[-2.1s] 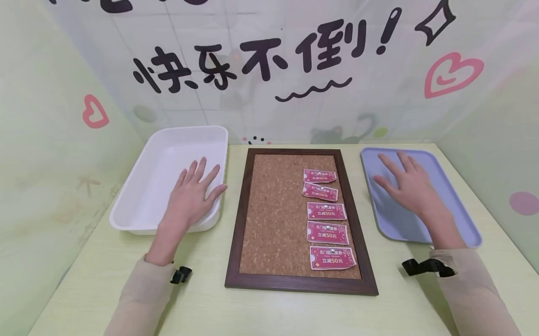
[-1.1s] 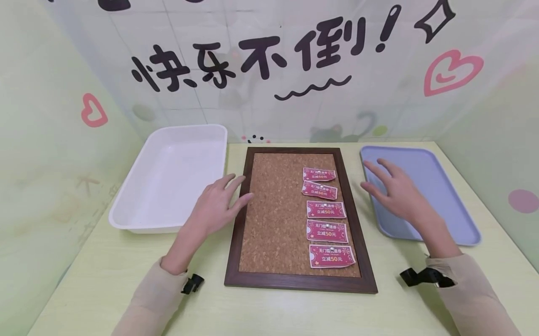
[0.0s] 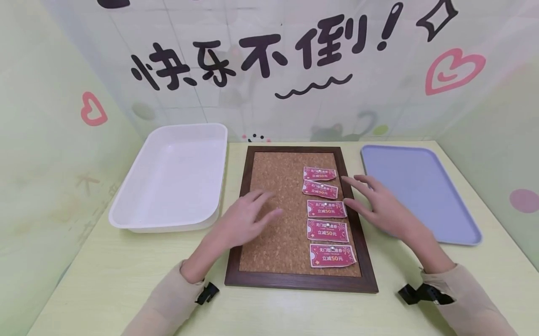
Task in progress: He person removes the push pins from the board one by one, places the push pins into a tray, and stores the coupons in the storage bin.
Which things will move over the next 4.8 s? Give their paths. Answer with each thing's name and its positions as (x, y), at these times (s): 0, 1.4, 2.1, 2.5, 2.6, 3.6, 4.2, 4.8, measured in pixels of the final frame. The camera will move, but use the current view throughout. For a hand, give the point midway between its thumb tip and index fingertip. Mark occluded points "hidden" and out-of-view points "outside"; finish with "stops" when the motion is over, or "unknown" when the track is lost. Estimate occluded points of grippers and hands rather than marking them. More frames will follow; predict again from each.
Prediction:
left hand: (279, 203) (309, 240) (313, 248) stops
right hand: (347, 190) (334, 224) (336, 250) stops

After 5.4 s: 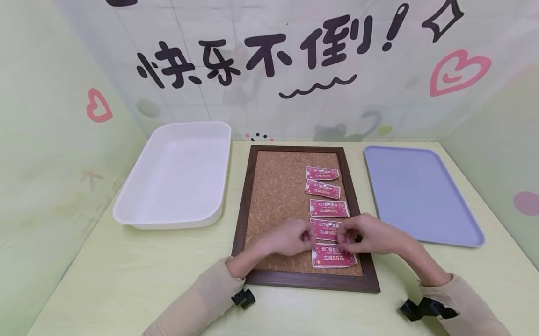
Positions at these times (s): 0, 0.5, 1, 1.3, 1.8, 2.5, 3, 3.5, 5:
pink coupon: (334, 256) (332, 254) (325, 247) (319, 241) (294, 221) (259, 193) (239, 181) (218, 173) (194, 182)
silver push pin: (339, 244) (340, 237) (345, 227) (349, 219) (359, 203) (373, 187) (386, 183) (401, 181) (431, 193)
left hand: (315, 248) (314, 245) (308, 239) (301, 235) (278, 217) (242, 188) (221, 177) (202, 170) (178, 180)
right hand: (342, 249) (343, 241) (350, 229) (354, 222) (364, 206) (377, 189) (390, 185) (406, 181) (436, 193)

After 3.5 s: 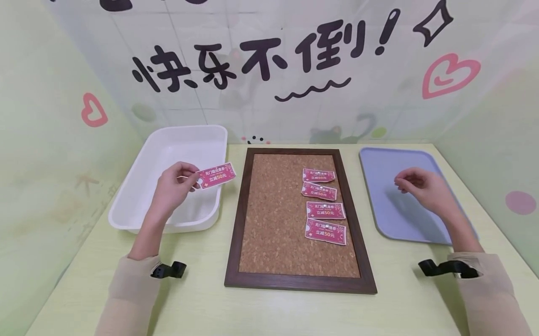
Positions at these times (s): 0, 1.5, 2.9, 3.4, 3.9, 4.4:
pink coupon: (215, 176) (190, 185) (194, 191) stops
silver push pin: (396, 182) (425, 193) stops
left hand: (198, 174) (174, 184) (182, 179) (190, 175) (210, 177) (239, 189)
right hand: (401, 182) (430, 193) (426, 183) (412, 179) (393, 181) (375, 185)

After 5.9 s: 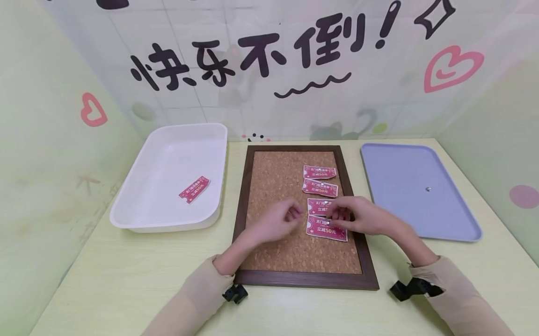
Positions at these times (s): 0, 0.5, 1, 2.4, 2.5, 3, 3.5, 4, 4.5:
pink coupon: (327, 228) (327, 228) (327, 228) (327, 228) (327, 228) (328, 229) (328, 228) (325, 227) (313, 214)
silver push pin: (328, 222) (328, 222) (327, 222) (328, 223) (328, 223) (329, 223) (329, 222) (331, 214) (343, 203)
left hand: (303, 218) (310, 222) (312, 226) (311, 228) (311, 228) (311, 229) (311, 228) (310, 227) (298, 213)
right hand: (332, 223) (332, 224) (332, 223) (332, 224) (332, 224) (332, 224) (334, 224) (335, 217) (346, 204)

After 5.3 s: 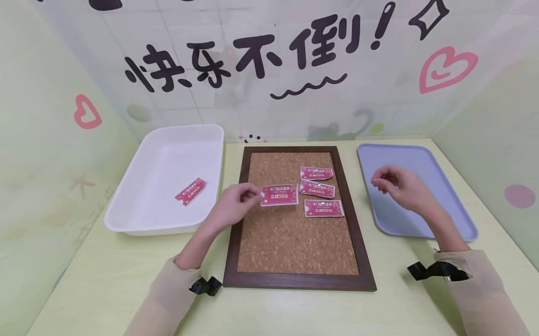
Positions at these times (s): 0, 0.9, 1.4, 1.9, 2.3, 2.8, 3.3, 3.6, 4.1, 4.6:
pink coupon: (279, 195) (229, 174) (204, 171) (194, 179) (193, 185) (190, 188) stops
silver push pin: (372, 181) (399, 176) (413, 176) (428, 180) (432, 184) (432, 187) stops
left hand: (263, 199) (212, 182) (188, 181) (181, 188) (180, 192) (175, 196) (173, 197) (173, 197) (170, 193) (166, 188)
right hand: (376, 182) (405, 175) (419, 175) (435, 178) (440, 182) (440, 186) (436, 189) (436, 189) (438, 187) (439, 182)

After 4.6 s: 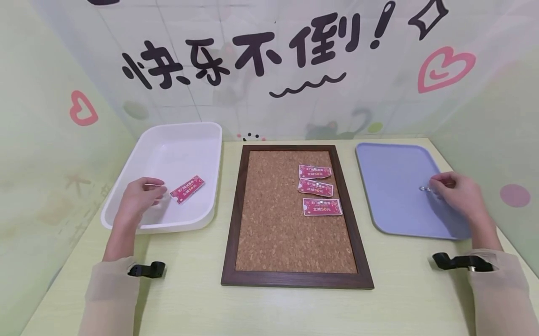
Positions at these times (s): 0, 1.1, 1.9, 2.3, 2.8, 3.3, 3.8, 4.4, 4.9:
left hand: (164, 186) (195, 176) (231, 184) (247, 188) (272, 190) (286, 189) (299, 194) (305, 201) (308, 202)
right hand: (436, 181) (411, 170) (377, 176) (362, 181) (344, 186) (330, 196) (325, 202) stops

